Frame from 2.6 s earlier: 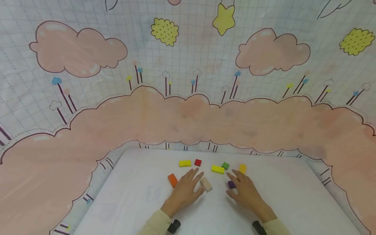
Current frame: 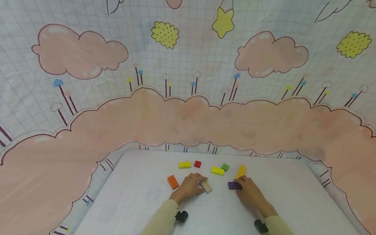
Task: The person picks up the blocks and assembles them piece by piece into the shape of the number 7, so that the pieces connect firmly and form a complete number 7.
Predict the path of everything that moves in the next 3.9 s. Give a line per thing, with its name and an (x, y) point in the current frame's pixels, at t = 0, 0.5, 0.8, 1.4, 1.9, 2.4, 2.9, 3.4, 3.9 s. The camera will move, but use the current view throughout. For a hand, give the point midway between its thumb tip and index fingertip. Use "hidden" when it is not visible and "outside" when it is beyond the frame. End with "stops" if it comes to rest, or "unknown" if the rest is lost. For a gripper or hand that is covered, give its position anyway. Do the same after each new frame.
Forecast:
natural wood rectangular block: (206, 186) (206, 186) (206, 187) (205, 188) (204, 188) (204, 188) (203, 190) (202, 191) (203, 196)
purple rectangular block: (234, 186) (235, 186) (234, 186) (235, 186) (236, 185) (235, 184) (233, 183) (230, 185) (226, 187)
left hand: (202, 185) (201, 186) (201, 187) (201, 188) (201, 188) (200, 189) (199, 191) (199, 192) (200, 198)
right hand: (231, 187) (232, 187) (232, 187) (232, 186) (232, 185) (232, 184) (230, 183) (226, 185) (223, 188)

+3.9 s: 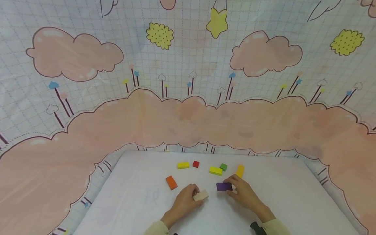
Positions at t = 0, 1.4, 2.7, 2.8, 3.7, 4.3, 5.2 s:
natural wood rectangular block: (201, 196) (206, 201) (207, 203) stops
purple rectangular block: (224, 187) (220, 194) (218, 197) stops
left hand: (198, 198) (202, 204) (203, 206) (203, 205) (198, 202) (197, 203) (199, 206)
right hand: (221, 187) (216, 194) (215, 198) (214, 198) (217, 191) (220, 191) (219, 195)

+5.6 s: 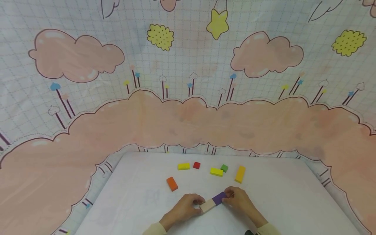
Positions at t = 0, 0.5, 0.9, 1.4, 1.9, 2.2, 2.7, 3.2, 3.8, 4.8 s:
natural wood rectangular block: (208, 206) (210, 207) (213, 208) (214, 209) stops
left hand: (200, 208) (203, 208) (205, 209) (208, 210) (211, 211) (211, 210) (211, 210) (212, 208) (213, 203) (215, 202)

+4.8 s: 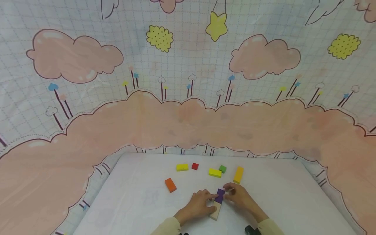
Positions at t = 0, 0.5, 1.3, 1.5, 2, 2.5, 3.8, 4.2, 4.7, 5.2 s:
right hand: (220, 192) (223, 181) (220, 173) (218, 174) (218, 176) (217, 175) (216, 174) (217, 174) (218, 173) (222, 171)

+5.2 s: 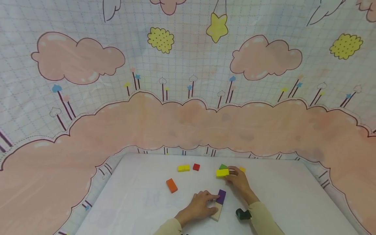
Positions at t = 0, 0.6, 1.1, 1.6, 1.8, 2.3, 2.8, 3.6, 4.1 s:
yellow rectangular block: (223, 173) (226, 175) (227, 176) (228, 179) (227, 180) (226, 182) stops
right hand: (223, 172) (226, 171) (228, 173) (228, 175) (227, 176) (226, 177) (226, 178) (223, 181) (223, 181)

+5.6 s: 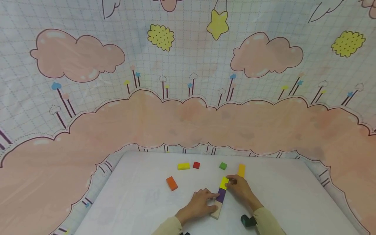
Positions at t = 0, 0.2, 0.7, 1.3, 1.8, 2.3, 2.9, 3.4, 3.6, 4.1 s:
left hand: (215, 202) (215, 203) (215, 206) (215, 205) (216, 196) (217, 193) stops
right hand: (223, 181) (223, 182) (221, 183) (221, 184) (221, 183) (221, 184) (221, 183) (222, 176) (224, 172) (228, 168)

